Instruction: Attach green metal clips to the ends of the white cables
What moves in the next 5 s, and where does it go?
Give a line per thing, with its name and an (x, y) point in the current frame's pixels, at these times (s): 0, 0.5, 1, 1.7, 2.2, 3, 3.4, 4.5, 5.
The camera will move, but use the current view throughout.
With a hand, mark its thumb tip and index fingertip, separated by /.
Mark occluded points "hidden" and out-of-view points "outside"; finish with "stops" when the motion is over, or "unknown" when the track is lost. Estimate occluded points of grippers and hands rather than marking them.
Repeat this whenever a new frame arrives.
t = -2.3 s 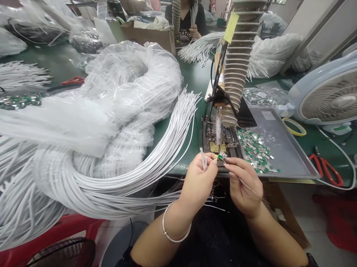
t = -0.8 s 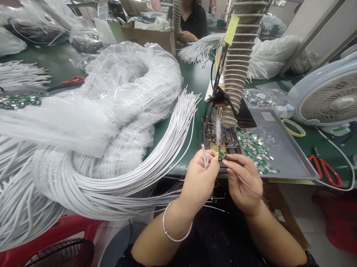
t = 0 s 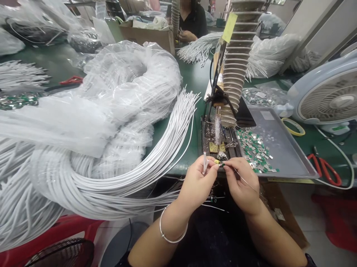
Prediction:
small bunch of white cables: (205, 165) (206, 165) (204, 160) (204, 157) (204, 157) (202, 163) (204, 158) (204, 162) (201, 172)
thin solder wire: (243, 179) (242, 176) (246, 178) (244, 175) (244, 175) (241, 179) (243, 176) (244, 180) (246, 186)
green clip with metal plug: (221, 163) (220, 161) (218, 155) (218, 154) (218, 153) (216, 156) (217, 153) (217, 155) (221, 170)
left hand: (218, 166)/(216, 170) (220, 166)/(216, 170) (217, 161)/(214, 164) (215, 157)/(213, 160) (216, 157)/(214, 161) (215, 162)/(212, 166) (216, 158)/(213, 162) (216, 160)/(214, 165) (214, 171)/(217, 176)
right hand: (228, 167)/(223, 165) (232, 169)/(226, 159) (230, 171)/(223, 166) (229, 167)/(221, 161) (228, 166)/(222, 161) (228, 171)/(219, 167) (228, 168)/(221, 163) (229, 171)/(220, 167) (230, 176)/(223, 172)

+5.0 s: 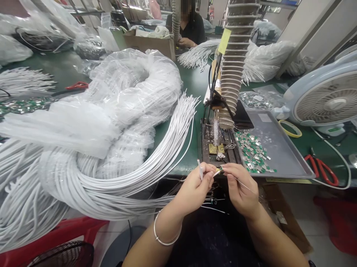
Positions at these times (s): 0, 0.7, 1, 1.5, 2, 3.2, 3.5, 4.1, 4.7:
small bunch of white cables: (201, 172) (200, 180) (198, 176) (206, 185) (203, 183) (206, 173) (206, 174) (203, 173) (202, 167)
thin solder wire: (244, 185) (242, 197) (230, 200) (244, 191) (272, 161) (244, 178) (244, 178) (245, 181) (243, 182)
left hand: (213, 171)/(216, 177) (206, 162)/(206, 174) (206, 165)/(208, 174) (217, 179)/(219, 185) (216, 176)/(214, 178) (219, 166)/(217, 173) (219, 167)/(216, 174) (217, 167)/(214, 173) (215, 163)/(213, 168)
right hand: (229, 176)/(222, 172) (227, 184)/(219, 178) (209, 184)/(204, 184) (226, 178)/(221, 176) (250, 153)/(248, 153) (228, 166)/(223, 166) (228, 166)/(222, 167) (235, 173)/(230, 159) (231, 173)/(225, 169)

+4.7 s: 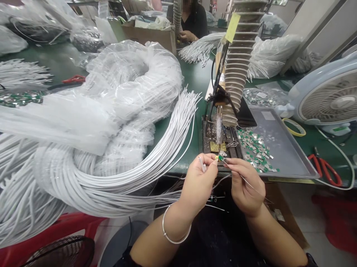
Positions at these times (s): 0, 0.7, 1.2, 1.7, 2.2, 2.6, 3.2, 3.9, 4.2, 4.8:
small bunch of white cables: (203, 165) (204, 161) (203, 158) (203, 159) (203, 159) (203, 159) (203, 161) (205, 171) (204, 170) (204, 160)
green clip with metal plug: (220, 158) (222, 155) (222, 153) (222, 153) (222, 154) (222, 153) (221, 155) (221, 166) (220, 163) (219, 155)
right hand: (233, 172)/(227, 168) (231, 168)/(225, 163) (230, 167)/(224, 162) (231, 166)/(225, 161) (230, 166)/(224, 161) (230, 166)/(224, 161) (232, 168)/(225, 163) (228, 167)/(222, 167) (230, 170)/(225, 161) (232, 169)/(225, 165)

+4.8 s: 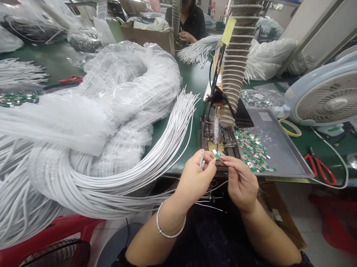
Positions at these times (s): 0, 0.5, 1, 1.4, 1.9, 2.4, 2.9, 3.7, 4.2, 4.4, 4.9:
small bunch of white cables: (202, 160) (202, 156) (201, 156) (201, 157) (201, 156) (200, 168) (202, 181) (206, 164) stops
thin solder wire: (242, 175) (241, 171) (242, 171) (242, 173) (241, 171) (243, 179) (270, 165) (268, 151) (251, 174) (247, 174) (244, 173)
green clip with metal plug: hidden hidden hidden hidden hidden hidden hidden hidden (228, 161) (220, 161) (218, 160)
left hand: (216, 161)/(211, 166) (216, 157)/(212, 161) (215, 157)/(211, 162) (215, 158)/(212, 163) (216, 157)/(212, 162) (214, 166)/(211, 173) (209, 173)/(211, 180) (213, 167)/(208, 169) (214, 163)/(211, 169) (215, 162)/(212, 170) (218, 164)/(214, 172)
right hand: (230, 169)/(223, 165) (229, 165)/(222, 161) (228, 165)/(221, 160) (228, 165)/(221, 161) (228, 164)/(221, 159) (230, 172)/(222, 167) (257, 156)/(249, 152) (250, 145)/(247, 145) (231, 165)/(227, 164) (225, 166)/(222, 162) (223, 165)/(219, 163)

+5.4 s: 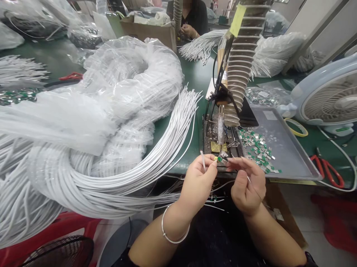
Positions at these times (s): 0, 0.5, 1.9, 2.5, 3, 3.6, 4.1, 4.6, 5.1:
small bunch of white cables: (204, 162) (205, 160) (205, 156) (205, 159) (204, 165) (206, 162) (205, 157) stops
thin solder wire: (252, 184) (249, 184) (248, 181) (247, 179) (242, 178) (249, 174) (246, 170) stops
green clip with metal plug: (220, 159) (222, 157) (223, 153) (222, 157) (222, 164) (221, 158) (220, 152) stops
left hand: (218, 162)/(213, 170) (220, 160)/(216, 167) (219, 157)/(216, 164) (219, 160)/(215, 167) (219, 165)/(219, 170) (221, 165)/(217, 169) (221, 159)/(218, 162) stops
right hand: (239, 173)/(238, 158) (233, 171)/(227, 166) (232, 167)/(225, 161) (235, 169)/(230, 161) (228, 167)/(223, 166) (237, 166)/(231, 158) (233, 165)/(227, 161) (233, 162)/(226, 159) (232, 162)/(226, 159)

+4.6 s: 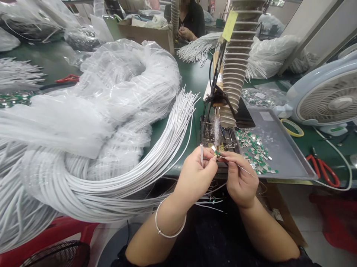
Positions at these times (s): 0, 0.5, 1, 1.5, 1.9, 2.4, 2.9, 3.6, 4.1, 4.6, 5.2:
small bunch of white cables: (202, 156) (202, 156) (202, 158) (202, 156) (202, 158) (203, 169) (202, 179) (208, 169) (213, 169) (213, 166) (213, 166)
thin solder wire: (243, 169) (242, 169) (243, 171) (242, 169) (244, 171) (244, 176) (269, 179) (269, 151) (271, 167) (248, 178) (247, 178)
green clip with metal plug: (216, 152) (216, 152) (215, 154) (216, 152) (216, 154) (216, 162) hidden hidden hidden hidden hidden
green clip with metal plug: hidden hidden hidden hidden hidden hidden hidden hidden (243, 157) (221, 164) (220, 164)
left hand: (218, 159)/(213, 162) (217, 160)/(214, 162) (217, 161)/(213, 164) (217, 159)/(213, 162) (217, 161)/(214, 164) (215, 166)/(213, 173) (208, 176)/(214, 179) (213, 167)/(214, 172) (217, 167)/(211, 171) (219, 167)/(215, 173) (218, 167)/(215, 174)
right hand: (230, 163)/(223, 161) (229, 164)/(222, 160) (229, 165)/(222, 162) (229, 163)/(222, 160) (232, 165)/(223, 163) (231, 172)/(223, 168) (255, 170)/(247, 161) (249, 148)/(248, 147) (247, 156)/(244, 158) (226, 170)/(224, 166) (225, 170)/(222, 167)

